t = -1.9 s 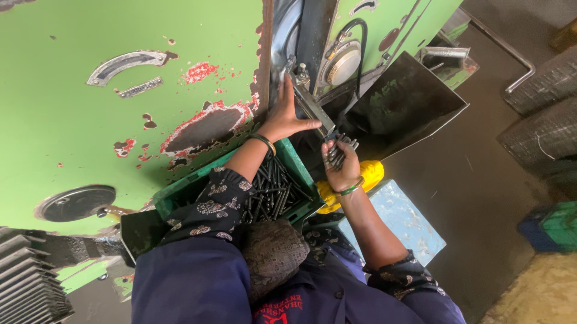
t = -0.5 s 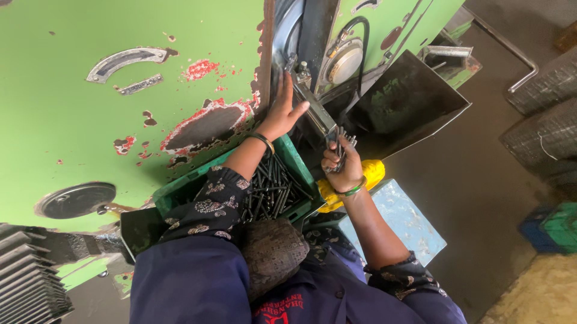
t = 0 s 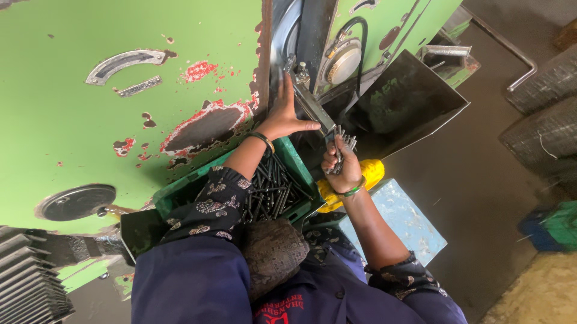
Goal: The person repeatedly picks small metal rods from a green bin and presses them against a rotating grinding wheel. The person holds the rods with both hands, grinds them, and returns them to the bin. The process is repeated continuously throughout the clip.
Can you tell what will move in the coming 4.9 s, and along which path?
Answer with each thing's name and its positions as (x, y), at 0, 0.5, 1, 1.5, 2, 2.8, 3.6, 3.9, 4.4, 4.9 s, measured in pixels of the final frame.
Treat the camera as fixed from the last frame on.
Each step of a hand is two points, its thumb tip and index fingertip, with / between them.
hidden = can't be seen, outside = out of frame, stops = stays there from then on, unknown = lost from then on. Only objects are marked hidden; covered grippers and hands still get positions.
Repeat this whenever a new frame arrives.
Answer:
left hand: (316, 127)/(283, 74) (307, 105)/(286, 72) (316, 121)/(285, 72) (302, 98)/(286, 72) (315, 121)/(284, 71) (310, 106)/(285, 70) (316, 122)/(283, 74) (314, 121)/(284, 72) (305, 103)/(285, 71) (316, 122)/(285, 72)
right hand: (341, 137)/(337, 143) (341, 138)/(339, 139) (337, 141)/(330, 142) (340, 139)/(336, 138) (338, 140)/(336, 125) (340, 138)/(331, 144) (342, 138)/(336, 129) (344, 136)/(336, 128) (343, 136)/(340, 146) (341, 138)/(334, 140)

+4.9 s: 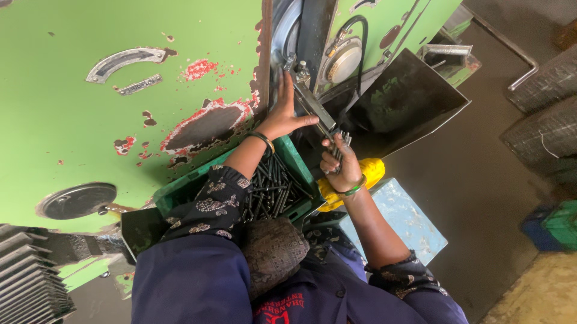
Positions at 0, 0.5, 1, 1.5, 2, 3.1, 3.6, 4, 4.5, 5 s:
left hand: (316, 122)/(285, 71) (309, 99)/(286, 70) (311, 111)/(285, 72) (304, 101)/(286, 71) (316, 127)/(283, 72) (317, 125)/(284, 72) (303, 99)/(285, 70) (318, 126)/(285, 71) (302, 95)/(286, 69) (313, 114)/(286, 71)
right hand: (341, 137)/(335, 139) (340, 137)/(339, 133) (347, 134)/(339, 134) (345, 141)/(339, 130) (344, 135)/(334, 131) (344, 136)/(344, 127) (345, 136)/(336, 125) (346, 135)/(333, 124) (342, 137)/(337, 138) (352, 132)/(343, 132)

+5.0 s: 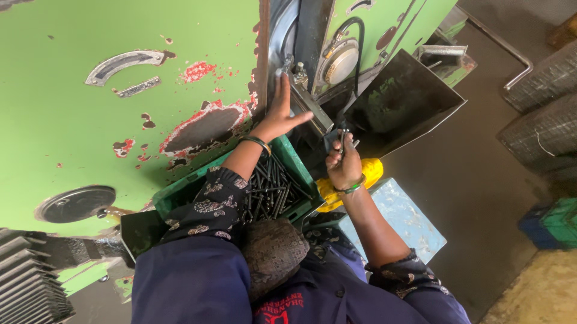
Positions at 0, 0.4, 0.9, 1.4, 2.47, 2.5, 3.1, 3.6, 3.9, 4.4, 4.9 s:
left hand: (311, 115)/(283, 73) (302, 102)/(283, 73) (316, 126)/(284, 76) (308, 108)/(283, 73) (315, 129)/(280, 74) (315, 130)/(280, 74) (302, 100)/(282, 71) (304, 107)/(282, 74) (301, 101)/(283, 74) (313, 121)/(281, 73) (304, 110)/(281, 80)
right hand: (350, 132)/(341, 132) (346, 133)/(339, 133) (346, 136)/(335, 127) (336, 137)/(330, 137) (337, 133)/(331, 120) (338, 132)/(331, 119) (337, 139)/(336, 126) (346, 135)/(334, 133) (343, 137)/(337, 143) (337, 144)/(337, 141) (337, 139)/(333, 136)

